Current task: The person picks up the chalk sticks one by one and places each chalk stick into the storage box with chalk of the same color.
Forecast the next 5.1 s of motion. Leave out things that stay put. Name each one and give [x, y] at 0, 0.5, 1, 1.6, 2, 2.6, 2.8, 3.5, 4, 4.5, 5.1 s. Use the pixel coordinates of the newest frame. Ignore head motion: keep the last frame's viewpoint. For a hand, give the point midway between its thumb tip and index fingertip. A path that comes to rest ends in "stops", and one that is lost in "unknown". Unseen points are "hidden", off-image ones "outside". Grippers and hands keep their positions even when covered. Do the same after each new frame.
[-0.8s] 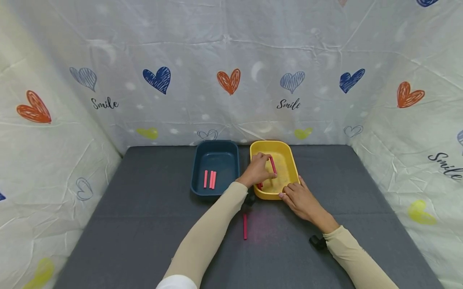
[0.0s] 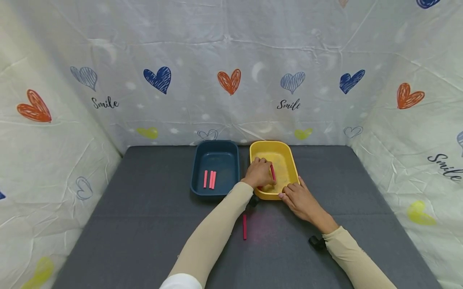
left hand: [259, 173] [259, 170] [257, 169] [250, 174] [248, 181] [237, 195] [233, 200] [232, 214] [232, 222] stops

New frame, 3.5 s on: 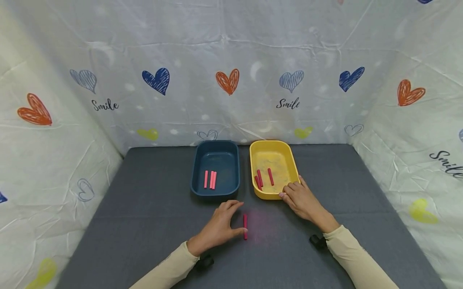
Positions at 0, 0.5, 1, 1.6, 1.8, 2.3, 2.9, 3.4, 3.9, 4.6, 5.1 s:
dark pink chalk stick: [245, 226] [245, 226] [245, 227] [245, 227] [244, 222] [243, 212] [250, 192] [257, 181] [265, 171] [268, 165] [273, 166]
left hand: [232, 214] [233, 222] [232, 224] [232, 224] [231, 220] [231, 210] [236, 192] [243, 180] [251, 171] [253, 165] [259, 166]

